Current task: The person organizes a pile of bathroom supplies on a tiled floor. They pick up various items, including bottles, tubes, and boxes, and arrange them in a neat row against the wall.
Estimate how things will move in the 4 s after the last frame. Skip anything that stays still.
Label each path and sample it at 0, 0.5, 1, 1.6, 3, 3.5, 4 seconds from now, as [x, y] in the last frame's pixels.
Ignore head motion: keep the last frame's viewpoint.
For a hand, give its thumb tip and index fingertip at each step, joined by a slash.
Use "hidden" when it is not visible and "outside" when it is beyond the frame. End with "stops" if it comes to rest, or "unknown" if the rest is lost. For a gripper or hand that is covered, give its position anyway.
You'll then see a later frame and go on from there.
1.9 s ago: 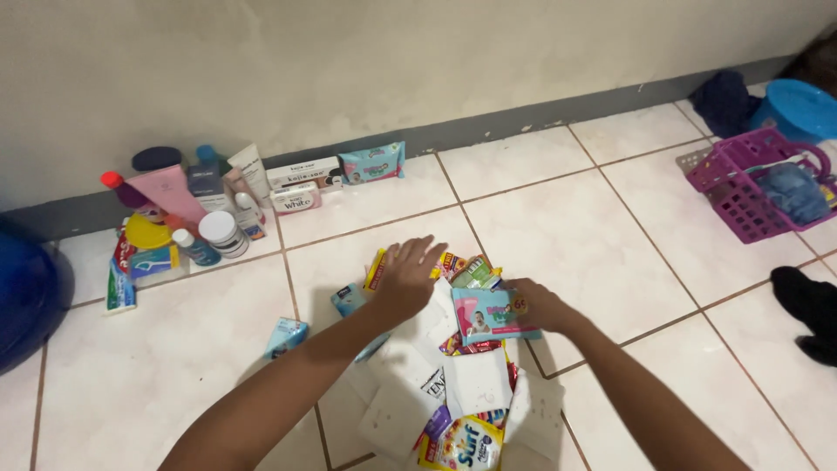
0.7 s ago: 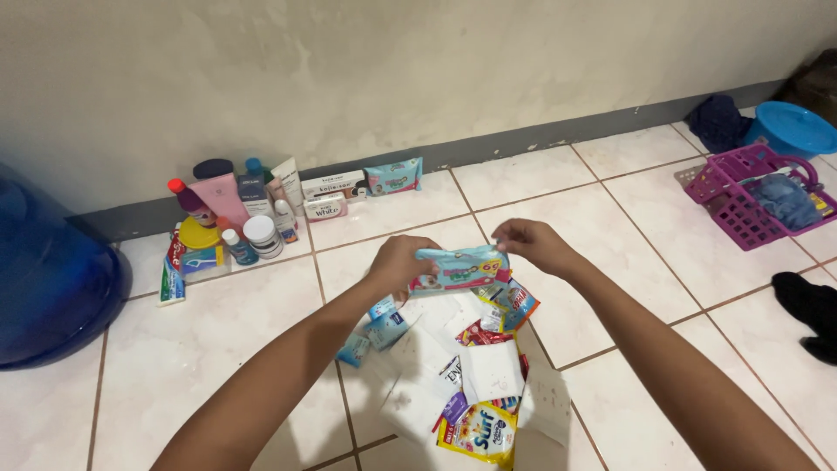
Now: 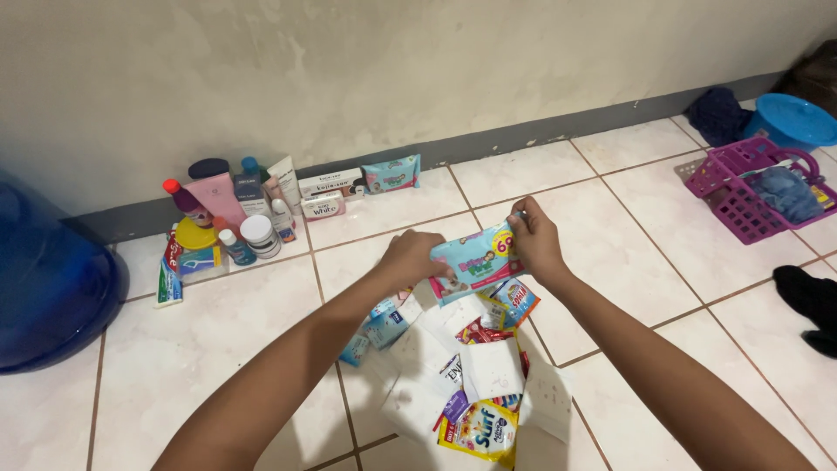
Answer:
blue baby wipes pack with yellow price label: [473, 262] [447, 264] [442, 264] [407, 202] [400, 182] stops
left hand: [451, 274]/[445, 251] [449, 267]/[446, 249] [424, 271]/[428, 248] [394, 196]/[398, 185] [370, 195]/[376, 177] [376, 266]/[390, 247] [364, 285]/[385, 264]
right hand: [509, 217]/[511, 220] [468, 242]/[471, 226] [469, 235]/[464, 235] [479, 263]/[470, 248] [474, 265]/[465, 253] [472, 277]/[463, 267] [455, 307]/[463, 287]

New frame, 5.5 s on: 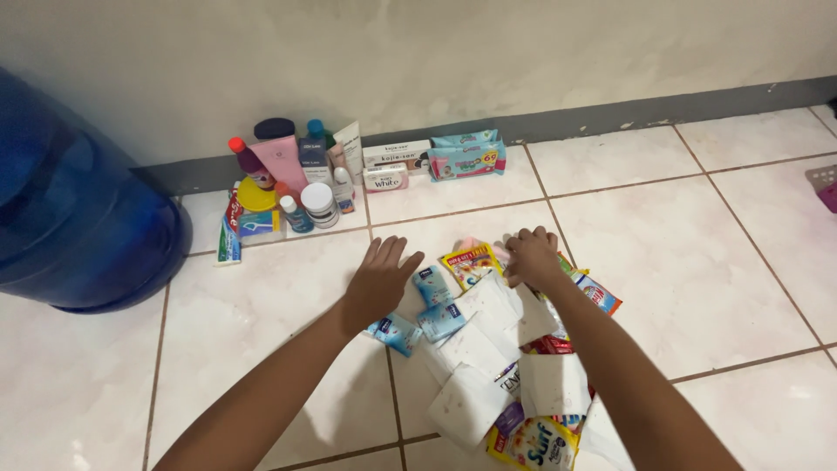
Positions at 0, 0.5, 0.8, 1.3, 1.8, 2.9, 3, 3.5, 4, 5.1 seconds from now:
pink Blest wipes pack: [468, 246] [491, 236] [499, 243] [499, 239] [494, 251] [479, 168] [473, 172] stops
white wrapped sanitary pad: [604, 438] [604, 438] [604, 438] [604, 438] [604, 438] [604, 438] [604, 438] [604, 438] [604, 438] [656, 248]
yellow Surf detergent sachet: [535, 442] [535, 442] [535, 442] [535, 442] [535, 442] [535, 442] [535, 442] [535, 442] [535, 442] [554, 357]
left hand: [399, 279]/[419, 255] [464, 248]/[446, 201] [487, 236]/[485, 217] [484, 233]/[481, 211] [480, 251]/[482, 234] [459, 166]/[464, 151] [458, 168]/[456, 152] [454, 185]/[440, 163] [524, 412]/[532, 408] [541, 345]/[545, 321]
right hand: [512, 279]/[509, 251] [510, 243]/[505, 224] [520, 244]/[510, 231] [530, 251]/[526, 232] [525, 250]/[519, 237] [540, 295]/[523, 283] [540, 293]/[523, 283] [540, 294]/[523, 283] [564, 314]/[557, 300] [669, 248]/[679, 226]

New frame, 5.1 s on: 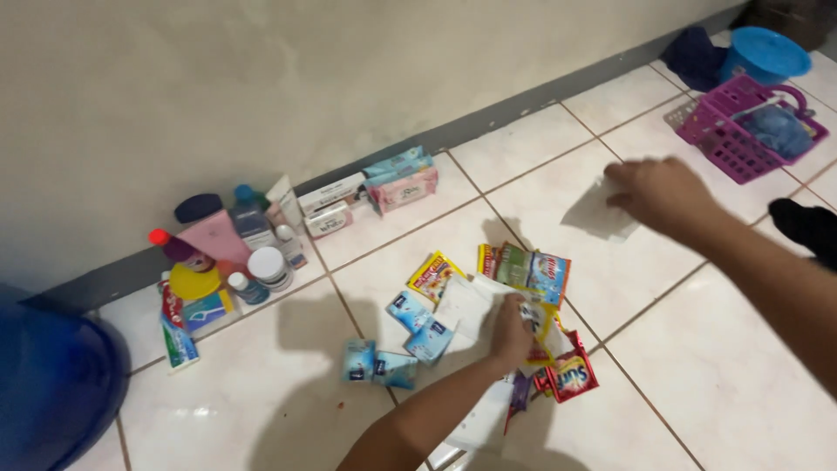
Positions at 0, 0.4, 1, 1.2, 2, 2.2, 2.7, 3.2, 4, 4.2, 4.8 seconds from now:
white wrapped sanitary pad: [602, 209] [532, 196] [496, 217] [477, 230] [491, 200] [477, 217] [435, 236] [422, 257] [421, 272] [448, 261] [446, 272]
white wrapped sanitary pad: [494, 296] [494, 296] [494, 296] [494, 296] [494, 296] [494, 296] [494, 296] [494, 296] [470, 245] [516, 212] [493, 145]
yellow Surf detergent sachet: [539, 330] [504, 289] [504, 285] [496, 288] stops
left hand: [525, 323]/[522, 300] [501, 291]/[494, 269] [518, 306]/[500, 262] [513, 287]/[500, 271] [450, 217]/[444, 220] [471, 220]/[453, 214] [402, 242]/[401, 237] [389, 256]/[384, 266] [395, 277]/[388, 284] [422, 267]/[406, 268] [442, 288]/[426, 275]
right hand: [613, 206]/[614, 186] [543, 189]/[541, 174] [504, 200]/[501, 201] [486, 227]/[490, 210] [520, 192]/[509, 193] [490, 206]/[483, 206] [516, 221]/[506, 224] [486, 280]/[471, 262] [468, 226]/[466, 219] [527, 189]/[524, 176] [487, 159]/[483, 151]

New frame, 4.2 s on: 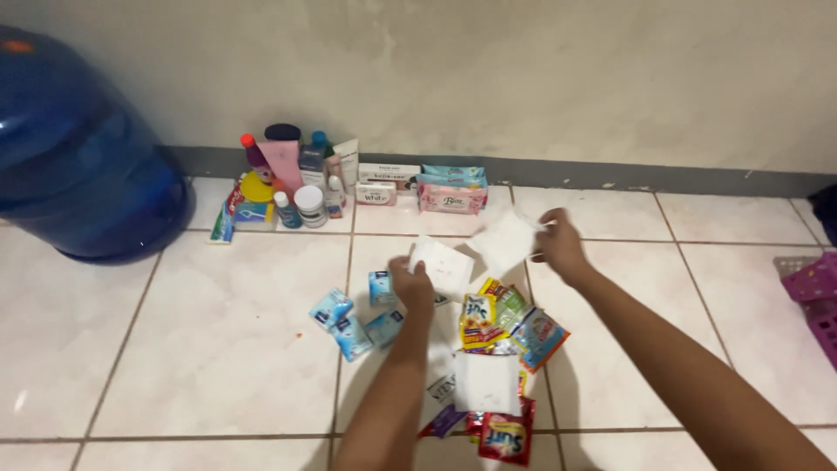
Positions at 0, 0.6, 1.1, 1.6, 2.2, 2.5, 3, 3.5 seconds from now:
white wrapped sanitary pad: [442, 267] [434, 275] [458, 266] [468, 230] [506, 198] [531, 187] [510, 187] [512, 185]
white wrapped sanitary pad: [506, 242] [534, 190] [520, 182] [546, 166] [546, 166] [546, 166] hidden hidden
left hand: [420, 263]/[406, 257] [425, 285]/[419, 270] [450, 279]/[438, 264] [463, 253]/[446, 230] [458, 257]/[451, 249] [496, 286]/[488, 269] [499, 311]/[499, 286] [501, 298]/[499, 278]
right hand: [538, 235]/[541, 223] [533, 206]/[534, 199] [517, 210]/[516, 195] [504, 218]/[491, 221] [526, 214]/[525, 219] [548, 202]/[543, 203] [526, 200]/[530, 197] [518, 205]/[533, 189]

